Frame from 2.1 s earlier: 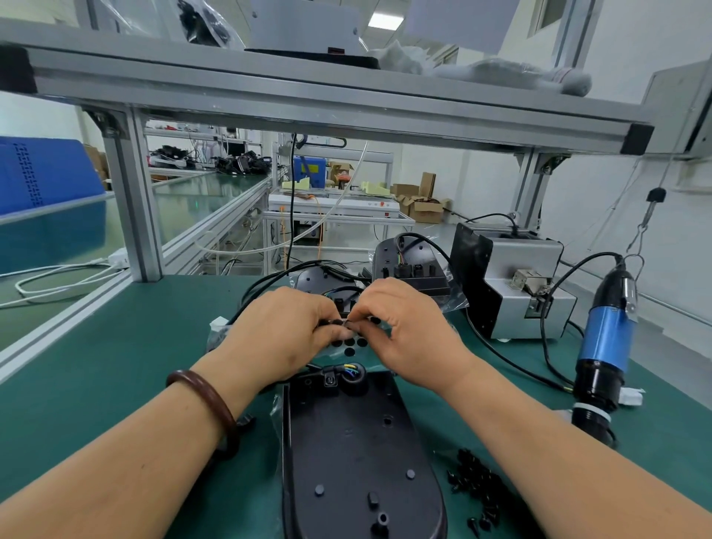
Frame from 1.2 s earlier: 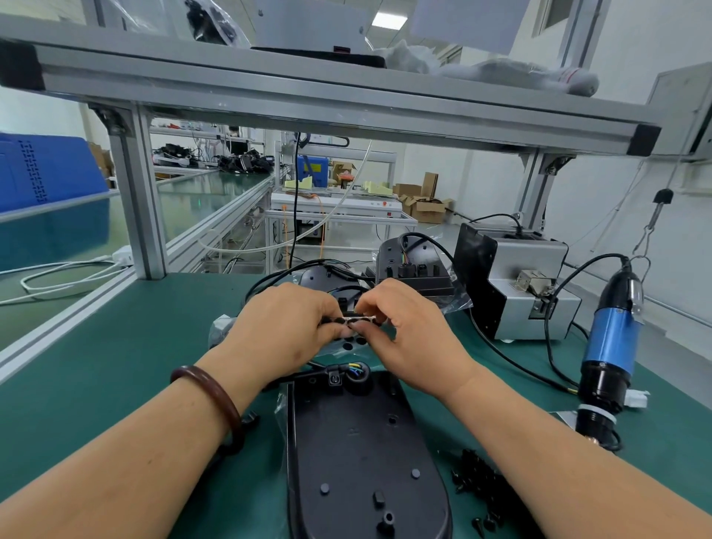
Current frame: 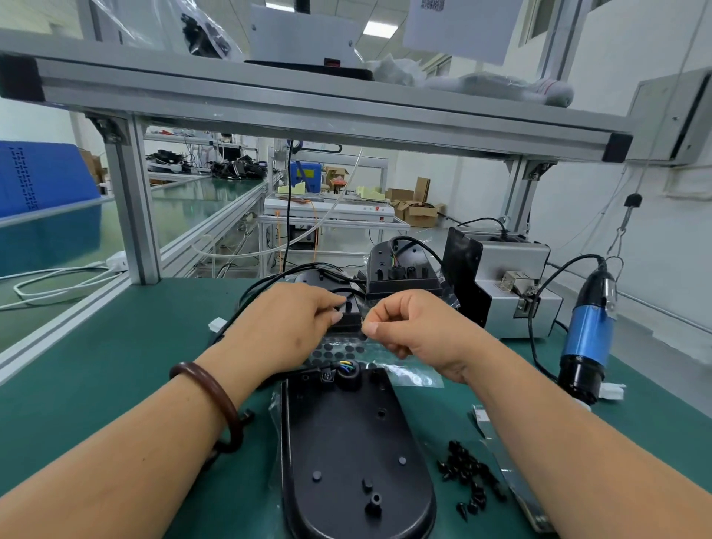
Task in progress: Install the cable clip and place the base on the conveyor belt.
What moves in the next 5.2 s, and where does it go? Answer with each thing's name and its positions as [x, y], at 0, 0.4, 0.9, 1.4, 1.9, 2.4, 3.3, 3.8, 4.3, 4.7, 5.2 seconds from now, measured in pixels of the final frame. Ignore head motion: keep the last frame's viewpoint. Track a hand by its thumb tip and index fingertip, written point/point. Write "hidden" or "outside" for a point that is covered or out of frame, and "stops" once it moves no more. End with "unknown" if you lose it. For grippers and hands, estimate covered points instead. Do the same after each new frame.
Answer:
black cable with white connector: [243, 306] [243, 306] [243, 306] [243, 306] [243, 306] [243, 306] [243, 306] [243, 306] [243, 306] [236, 324] [222, 263]
left hand: [341, 305]/[348, 289] [342, 320]/[358, 302] [355, 367]/[356, 359] [353, 366]/[350, 360] [374, 393]/[365, 380] [359, 403]/[381, 417] [338, 437]/[361, 444] unknown
right hand: [361, 329]/[368, 334] [389, 392]/[394, 394] [384, 406]/[393, 411] [383, 406]/[394, 416] [380, 392]/[388, 413] [384, 400]/[401, 418] [430, 336]/[435, 347] unknown

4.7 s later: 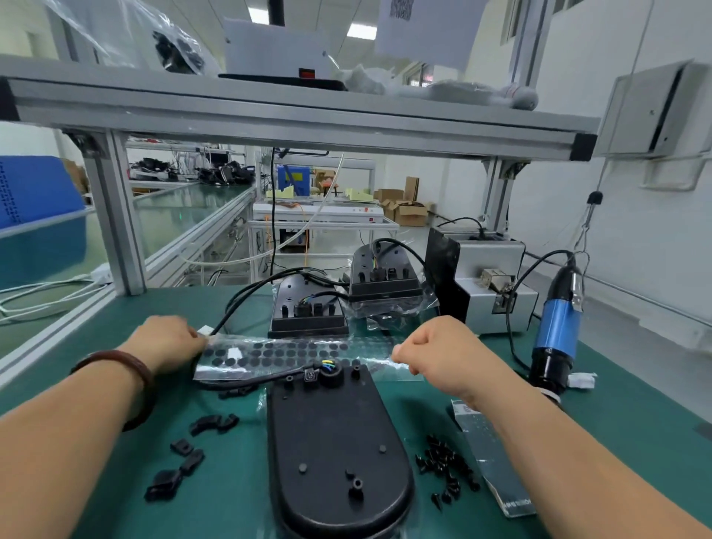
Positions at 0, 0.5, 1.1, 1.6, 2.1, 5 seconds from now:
black cable with white connector: [211, 333] [187, 277] [391, 306] [357, 319] [337, 512] hidden
left hand: [208, 334]/[200, 346] [208, 262]/[217, 274] [378, 334]/[360, 353] [299, 346]/[319, 284] [291, 393]/[264, 437] unknown
right hand: [399, 353]/[419, 366] [403, 346]/[426, 362] [417, 223]/[410, 254] [365, 304]/[348, 334] [364, 357]/[362, 368] unknown

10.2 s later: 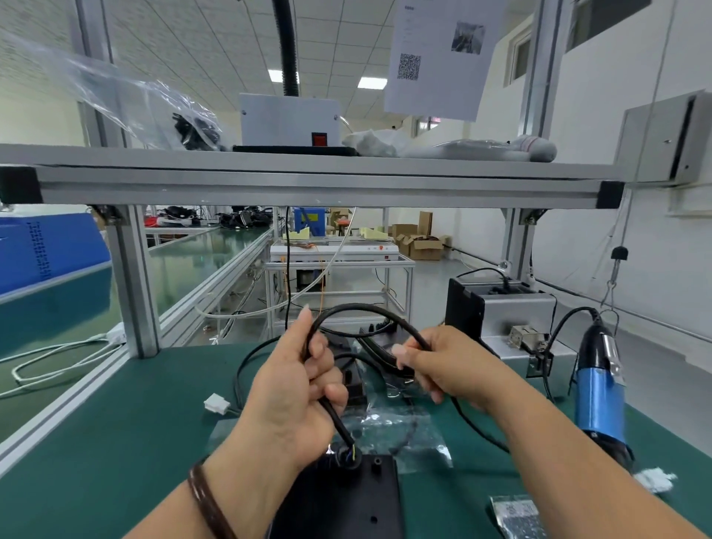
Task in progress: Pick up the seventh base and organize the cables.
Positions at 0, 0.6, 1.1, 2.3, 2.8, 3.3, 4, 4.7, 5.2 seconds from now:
black cable with white connector: [362, 308] [384, 270] [338, 256] [381, 314] [326, 284] [307, 309] [332, 334] [305, 365] [279, 383]
left hand: [311, 306]/[316, 347] [377, 240]/[380, 262] [252, 255]/[271, 265] [385, 307]/[398, 290] [355, 441]/[351, 437] [361, 429]/[376, 416] [346, 412]/[348, 411] [311, 444]/[335, 438] [303, 463]/[316, 453]
right hand: [387, 348]/[400, 369] [396, 309]/[382, 292] [430, 328]/[411, 328] [456, 303]/[458, 344] [432, 325]/[447, 340] [410, 347]/[419, 361] [336, 458]/[338, 446] [336, 459]/[334, 452] [322, 456]/[322, 454]

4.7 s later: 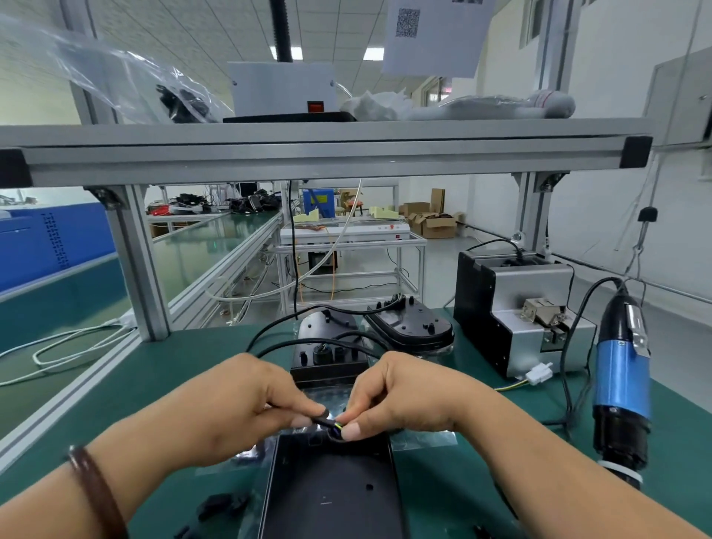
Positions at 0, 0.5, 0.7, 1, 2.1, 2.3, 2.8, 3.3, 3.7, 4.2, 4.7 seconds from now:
black cable with white connector: [300, 342] [274, 362] [269, 370] [268, 381] [261, 413] [263, 413] [268, 411] [295, 448] [295, 448] [317, 449] [316, 449]
small black cable clip: hidden hidden hidden hidden [254, 507] [254, 507] [259, 497] [270, 435] [292, 403] [321, 432] [325, 431]
left hand: [312, 422]/[337, 415] [305, 440]/[318, 431] [304, 441]/[315, 438] [314, 445]/[315, 435] [251, 519]/[236, 499] [240, 508]/[226, 483] [267, 503]/[253, 489] [276, 448]/[264, 442] [311, 408]/[276, 375] [325, 446]/[314, 447] [322, 448]/[319, 447]
right hand: [339, 437]/[336, 430] [324, 433]/[325, 431] [325, 437]/[331, 436] [325, 457]/[325, 447] [322, 458]/[330, 454] [322, 458]/[330, 452] [323, 458]/[331, 451] [288, 427]/[286, 403] [297, 401]/[299, 402] [320, 424]/[326, 429] [317, 422]/[321, 430]

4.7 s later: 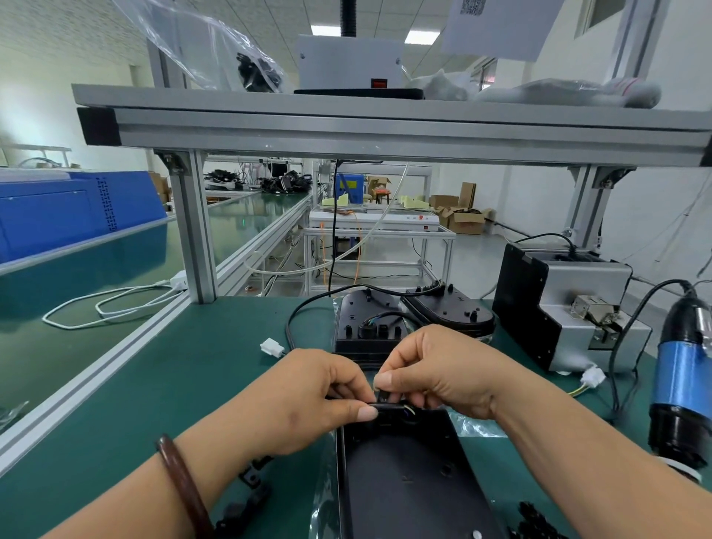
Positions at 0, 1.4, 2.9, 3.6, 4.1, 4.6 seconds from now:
black cable with white connector: [385, 407] [381, 406] [370, 415] [394, 377] [411, 381] [411, 383]
small black cable clip: [383, 396] [388, 411] [391, 411] hidden hidden hidden
left hand: [379, 411]/[377, 409] [378, 407]/[385, 405] [405, 428]/[387, 399] stops
right hand: [373, 387]/[378, 395] [398, 389]/[398, 395] [381, 401]/[395, 412] [425, 364]/[426, 369] [486, 482]/[495, 480] [495, 527]/[499, 514]

